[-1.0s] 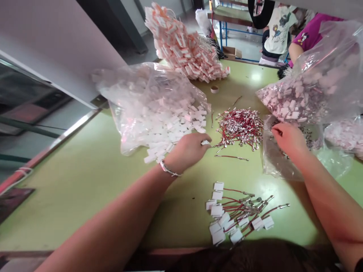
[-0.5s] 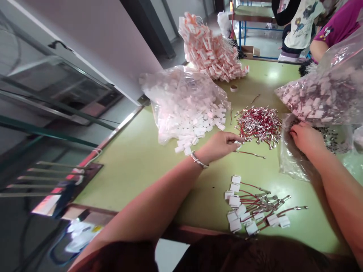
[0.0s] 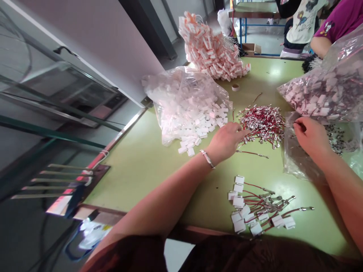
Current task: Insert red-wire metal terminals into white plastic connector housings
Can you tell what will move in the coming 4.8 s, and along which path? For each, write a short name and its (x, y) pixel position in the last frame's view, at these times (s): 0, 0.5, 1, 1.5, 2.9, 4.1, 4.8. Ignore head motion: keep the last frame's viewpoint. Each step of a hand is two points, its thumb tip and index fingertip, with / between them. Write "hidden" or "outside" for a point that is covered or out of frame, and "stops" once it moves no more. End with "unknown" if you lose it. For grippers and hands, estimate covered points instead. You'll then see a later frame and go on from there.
red wire with metal terminals: hidden hidden (246, 131) (261, 147) (265, 155) (253, 166) (253, 166)
small metal clip: (294, 123) (286, 129) (267, 147) (263, 150) (266, 154) hidden hidden
left hand: (238, 137)/(247, 135) (241, 133)/(243, 135) (250, 131)/(248, 125) (253, 142)/(265, 130) (258, 154)/(261, 156) (261, 151)/(259, 160) (258, 150)/(254, 159)
right hand: (295, 127)/(292, 126) (286, 132)/(284, 132) (268, 148)/(268, 152) (265, 155)/(263, 158) (265, 154)/(268, 161) (271, 152)/(269, 154) (268, 150)/(262, 151)

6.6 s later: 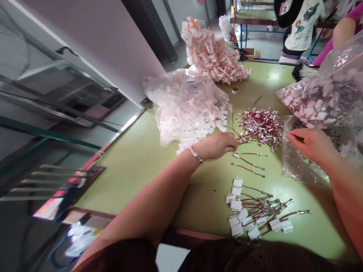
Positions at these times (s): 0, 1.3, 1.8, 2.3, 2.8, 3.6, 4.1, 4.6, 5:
red wire with metal terminals: (242, 142) (253, 145) (256, 152) (248, 159) (248, 162) (248, 162) hidden hidden hidden
red wire with metal terminals: hidden hidden hidden hidden (232, 118) (230, 118) (249, 143) (256, 154) (254, 156)
small metal clip: hidden (263, 147) (261, 151) (259, 161) (261, 165) hidden hidden hidden hidden
small metal clip: hidden hidden hidden hidden hidden hidden (268, 144) (262, 155) (263, 156)
left hand: (233, 148)/(233, 153) (254, 147)/(255, 152) (256, 152)/(256, 158) (245, 137)/(242, 143) (230, 134)/(229, 135) (230, 115)/(229, 115) (252, 143)/(253, 150) (257, 155)/(253, 160) (259, 142)/(259, 142)

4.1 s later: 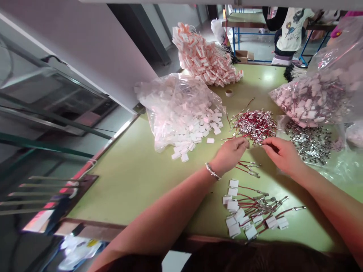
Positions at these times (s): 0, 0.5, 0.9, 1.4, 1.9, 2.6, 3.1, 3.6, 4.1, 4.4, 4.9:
red wire with metal terminals: (244, 144) (251, 154) (250, 156) (245, 160) hidden hidden hidden hidden hidden hidden hidden
red wire with metal terminals: hidden hidden hidden hidden (249, 141) (248, 139) (247, 140) (254, 142) (253, 145) stops
small metal clip: (262, 144) (257, 154) (259, 156) hidden hidden hidden hidden hidden hidden hidden hidden
left hand: (247, 143)/(248, 150) (252, 155)/(249, 160) (253, 142)/(254, 142) (248, 135)/(246, 138) (251, 142)/(250, 144) (254, 140)/(252, 147) (255, 139)/(250, 147) (259, 143)/(256, 150) (257, 144)/(254, 151) stops
right hand: (264, 147)/(261, 147) (260, 156)/(260, 161) (260, 158)/(265, 164) (291, 127)/(294, 135) (269, 142)/(265, 135) (289, 141)/(286, 141) (289, 137)/(291, 139) (264, 145)/(261, 146) (263, 149)/(260, 153) stops

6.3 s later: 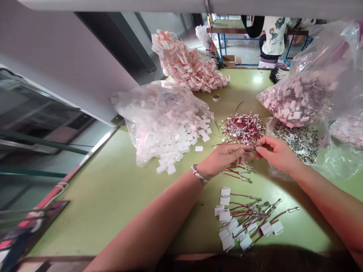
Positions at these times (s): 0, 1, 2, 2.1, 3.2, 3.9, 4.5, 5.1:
red wire with metal terminals: (248, 149) (248, 149) (237, 164) (239, 163) (239, 163) (239, 163) hidden hidden
red wire with metal terminals: hidden hidden hidden hidden (235, 144) (226, 129) (236, 144) (246, 159)
small metal clip: (255, 147) (255, 146) (248, 163) (251, 161) hidden hidden hidden hidden
small metal clip: hidden hidden hidden hidden (263, 141) (263, 137) (255, 143) (250, 159)
left hand: (246, 150)/(254, 151) (248, 151)/(251, 159) (234, 147)/(228, 146) (231, 150)/(227, 146) (242, 145)/(241, 148) (224, 126)/(231, 127) unknown
right hand: (255, 148)/(256, 150) (257, 146)/(254, 147) (250, 160)/(255, 167) (260, 145)/(265, 153) (266, 144)/(263, 141) (262, 140)/(262, 140) (255, 146)/(251, 144) (251, 161)/(251, 167)

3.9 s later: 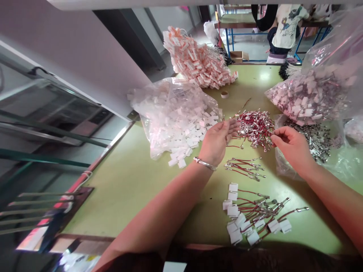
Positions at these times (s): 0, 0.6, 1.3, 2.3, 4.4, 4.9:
red wire with metal terminals: (235, 125) (245, 141) (254, 155) (245, 157) hidden hidden
red wire with metal terminals: hidden hidden hidden (238, 132) (246, 157) (246, 157)
small metal clip: (272, 134) (264, 140) (259, 156) hidden hidden hidden
right hand: (271, 137)/(271, 137) (264, 143)/(260, 141) (260, 158)/(259, 164) (293, 130)/(293, 131) (285, 136)/(282, 139) (287, 137)/(288, 139)

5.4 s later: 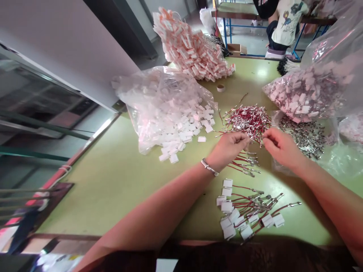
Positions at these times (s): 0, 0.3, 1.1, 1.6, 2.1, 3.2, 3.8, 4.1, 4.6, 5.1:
red wire with metal terminals: (245, 139) (247, 139) (249, 146) (239, 152) (241, 153) hidden hidden hidden hidden hidden
red wire with metal terminals: hidden hidden hidden (230, 133) (229, 133) (239, 144) (243, 139) (249, 142) (250, 145) (245, 145)
small metal clip: (263, 138) (259, 140) (255, 147) (251, 154) hidden hidden hidden hidden hidden hidden
small metal clip: hidden hidden hidden hidden hidden hidden (264, 135) (257, 140) (255, 145) (257, 144)
left hand: (249, 139)/(248, 146) (251, 141)/(251, 145) (252, 148)/(251, 153) (224, 131)/(221, 128) (219, 131)/(219, 135) (239, 143)/(238, 146) (246, 139)/(247, 145) (251, 145)/(249, 154) (248, 147)/(245, 155) (237, 147)/(240, 148)
right hand: (265, 138)/(265, 140) (259, 142)/(257, 145) (257, 148)/(261, 154) (253, 153)/(256, 160) (271, 134)/(272, 141) (284, 134)/(285, 135) (266, 136)/(264, 139) (258, 143)/(255, 145) (257, 147)/(257, 150) (258, 148)/(257, 150)

